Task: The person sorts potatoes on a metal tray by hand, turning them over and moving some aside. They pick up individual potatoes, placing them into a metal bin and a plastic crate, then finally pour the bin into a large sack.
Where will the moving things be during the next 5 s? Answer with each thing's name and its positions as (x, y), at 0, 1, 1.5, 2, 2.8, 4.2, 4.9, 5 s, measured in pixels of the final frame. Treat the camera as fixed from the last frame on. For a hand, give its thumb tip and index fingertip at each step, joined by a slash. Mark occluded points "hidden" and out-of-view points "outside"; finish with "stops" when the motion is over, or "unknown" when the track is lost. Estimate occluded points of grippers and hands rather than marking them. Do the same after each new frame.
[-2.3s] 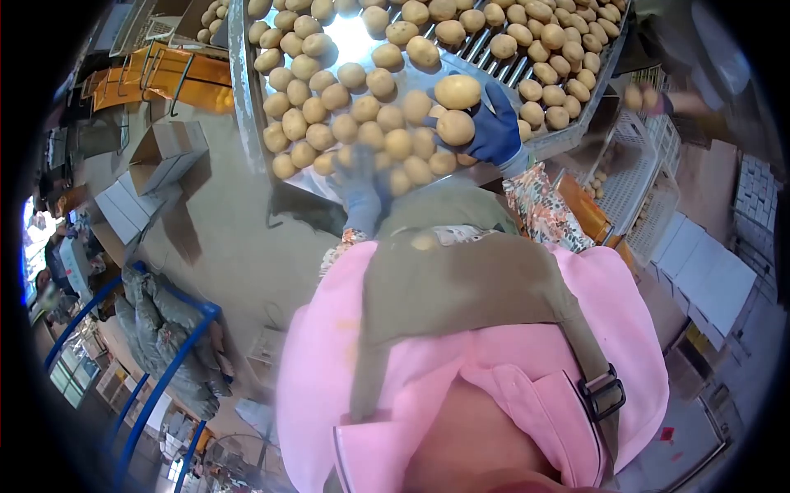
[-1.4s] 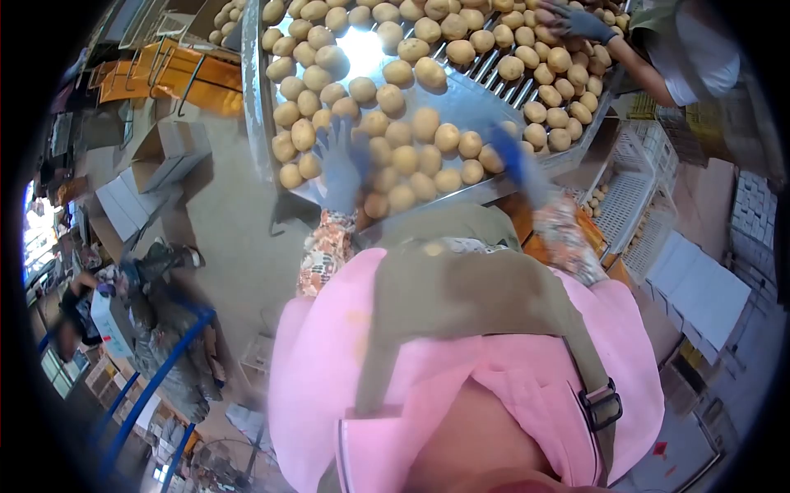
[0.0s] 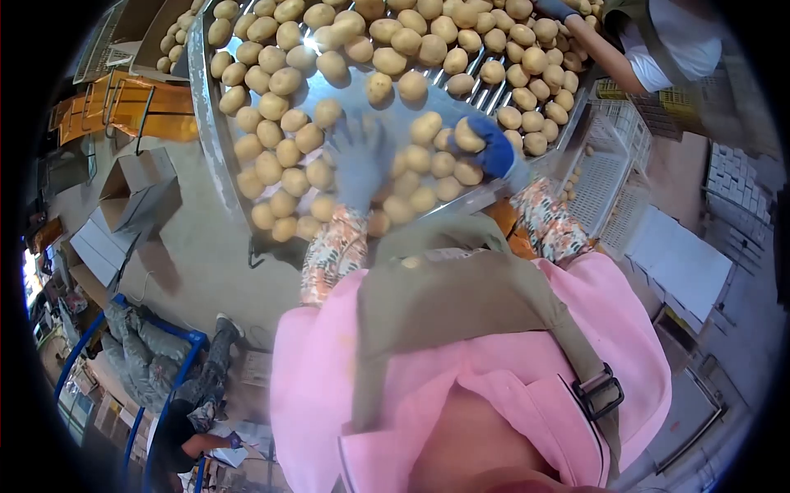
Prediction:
blemished yellow potato: (469, 134) (430, 160) (548, 204) hidden hidden hidden hidden hidden
left hand: (381, 145)/(369, 118) (350, 221)/(339, 197) (357, 228)/(339, 203) (402, 182)/(390, 152) (337, 246)/(312, 233) (350, 224)/(326, 204) (324, 175)/(298, 157) (323, 199)/(296, 183)
right hand: (469, 132)/(459, 135) (449, 149)/(424, 146) (542, 206)/(549, 196) (417, 211)/(411, 185) (390, 204)/(374, 197) (463, 159)/(470, 132) (424, 157)/(416, 140) (453, 164)/(453, 140)

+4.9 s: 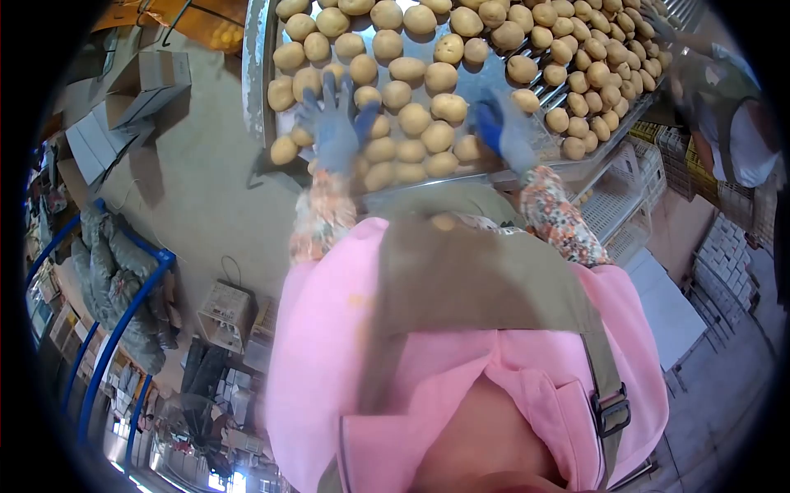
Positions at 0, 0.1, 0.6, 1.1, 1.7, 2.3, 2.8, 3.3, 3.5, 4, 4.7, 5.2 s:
round tan potato: hidden hidden hidden hidden hidden hidden hidden (533, 168) (556, 235) hidden hidden hidden
left hand: (363, 107)/(343, 80) (354, 131)/(331, 106) (370, 159)/(348, 135) (335, 154)/(312, 133) (382, 6)/outside (391, 128)/(387, 97) (388, 120)/(382, 97) (384, 127)/(378, 102) (388, 123)/(380, 102) (376, 184)/(360, 153) (369, 152)/(348, 126) (354, 160)/(344, 138)
right hand: (475, 120)/(471, 102) (495, 138)/(501, 117) (395, 170)/(404, 138) (434, 115)/(431, 110) outside (467, 51)/(459, 42) outside (542, 153)/(537, 137) (560, 225)/(553, 218) (412, 176)/(403, 157) (410, 160)/(396, 148) (412, 171)/(434, 158)

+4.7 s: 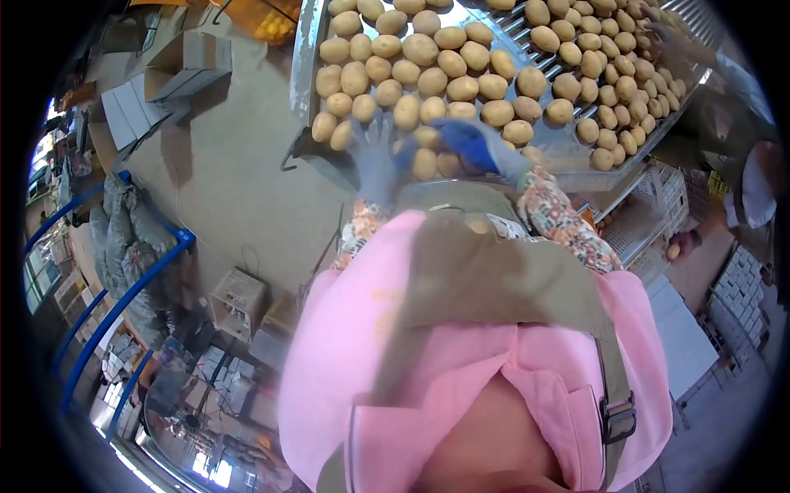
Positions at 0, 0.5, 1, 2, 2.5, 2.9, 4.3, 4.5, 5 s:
round yellow potato: hidden hidden hidden hidden hidden hidden (581, 169) (597, 218) hidden
left hand: (410, 143)/(391, 115) (395, 147)/(387, 125) (357, 170)/(347, 156) (377, 164)/(337, 143) (399, 74)/(368, 50) (424, 167)/(418, 135) (405, 163)/(400, 133) (378, 156)/(372, 137) outside
right hand: (450, 150)/(437, 138) (450, 164)/(471, 155) (521, 151)/(521, 135) (470, 126)/(477, 116) (588, 230)/(593, 224) (584, 87)/(599, 79) (557, 171)/(575, 166) (597, 217)/(595, 210) (534, 141)/(574, 134)

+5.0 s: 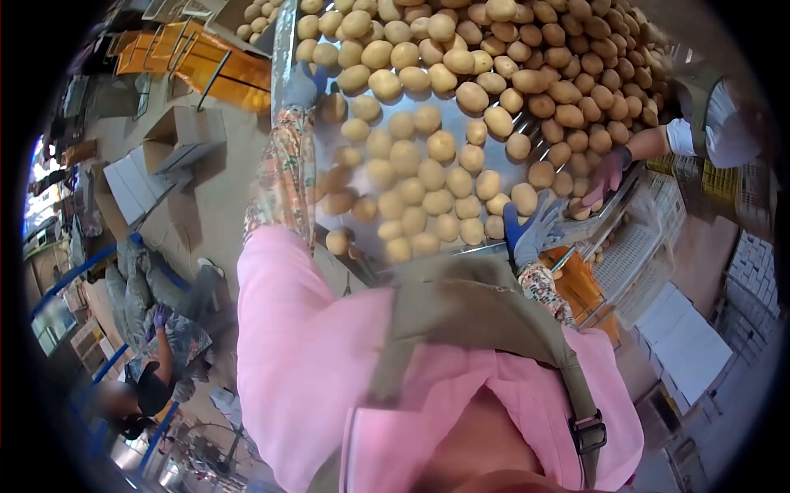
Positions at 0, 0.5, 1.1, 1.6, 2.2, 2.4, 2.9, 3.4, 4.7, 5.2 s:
oval tan potato: (523, 198) (523, 198) (564, 260) hidden hidden hidden hidden hidden hidden hidden
oval yellow potato: hidden hidden hidden hidden hidden hidden (503, 143) (513, 211) (528, 251) hidden
left hand: (326, 65)/(310, 66) (378, 145)/(364, 130) (476, 246)/(477, 213) (422, 214)/(423, 182) (399, 250)/(374, 225) (399, 248)/(374, 223) (399, 242)/(375, 219) (399, 238)/(374, 217) (423, 245)/(421, 239) (393, 232)/(383, 211)
right hand: (508, 207)/(547, 191) (511, 205)/(539, 188) (552, 255)/(560, 247) (435, 249)/(427, 235) (473, 168)/(467, 156) (466, 144)/(466, 133) (492, 152)/(506, 131) (512, 225)/(513, 191) (543, 240)/(523, 242) (591, 241)/(593, 231)

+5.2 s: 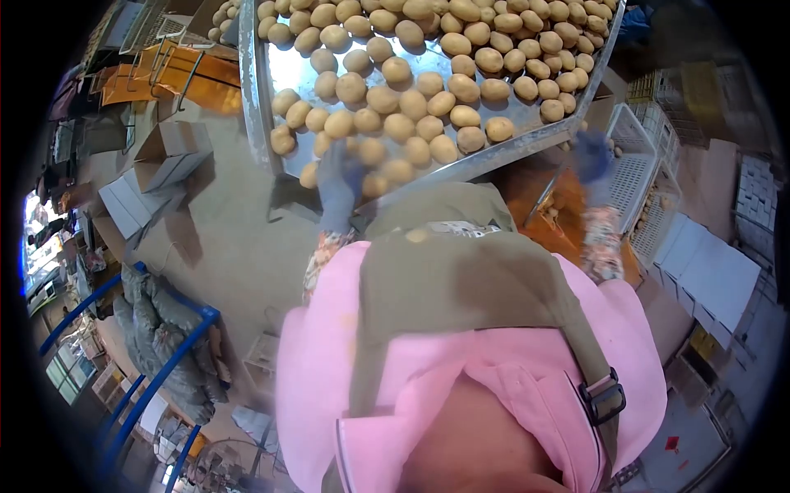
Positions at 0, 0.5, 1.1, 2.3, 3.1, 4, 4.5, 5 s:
large oval potato: hidden hidden hidden hidden hidden (491, 93) (460, 105) (432, 107)
left hand: (360, 158)/(347, 139) (347, 196)/(324, 174) (362, 183)/(332, 163) (399, 178)/(366, 163) (435, 174)/(406, 157) (410, 170)/(396, 166) (402, 173)/(391, 172) (396, 160)/(377, 142)
right hand: (578, 148)/(578, 138) (465, 125)/(458, 104) (371, 178)/(360, 169) (474, 76)/(468, 55) (427, 108)/(410, 94) (503, 64)/(454, 62) (485, 109)/(460, 109) (453, 130)/(452, 124)

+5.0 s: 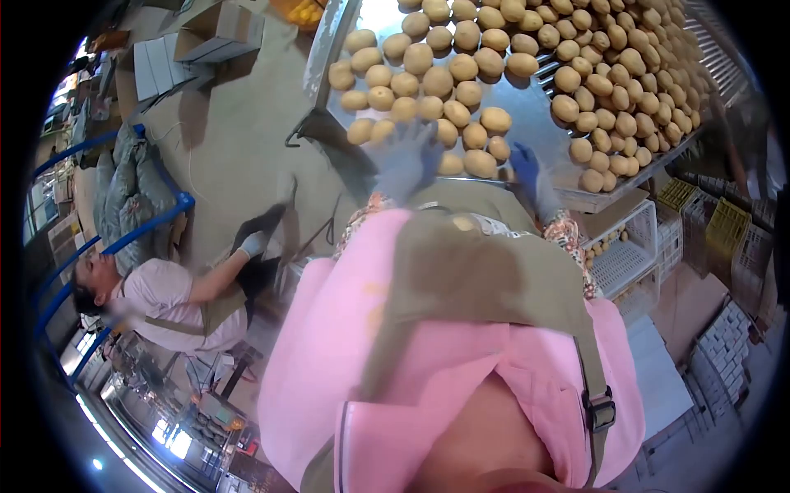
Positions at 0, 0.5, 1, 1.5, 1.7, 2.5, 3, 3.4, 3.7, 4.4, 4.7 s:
knobbly potato: hidden hidden hidden (434, 120) (495, 128) hidden hidden hidden hidden hidden hidden
yellow potato: hidden hidden hidden hidden hidden (469, 108) (490, 139) (512, 162) (536, 144) hidden hidden
left hand: (439, 152)/(430, 126) (358, 108)/(341, 88) (365, 86)/(353, 70) (429, 120)/(439, 96) (483, 141)/(492, 124) (406, 146)/(393, 117) (429, 154)/(431, 123) (393, 170)/(383, 136) (404, 145)/(387, 116) (401, 171)/(385, 139) (396, 154)/(376, 128)
right hand: (503, 152)/(503, 144) (518, 138)/(517, 128) (515, 142)/(511, 137) (482, 143)/(490, 123) (495, 148)/(491, 131) (477, 137)/(489, 130) (519, 160)/(512, 145) (520, 172)/(512, 166) (563, 254)/(569, 248) (527, 149)/(537, 139) (479, 156)/(476, 145)

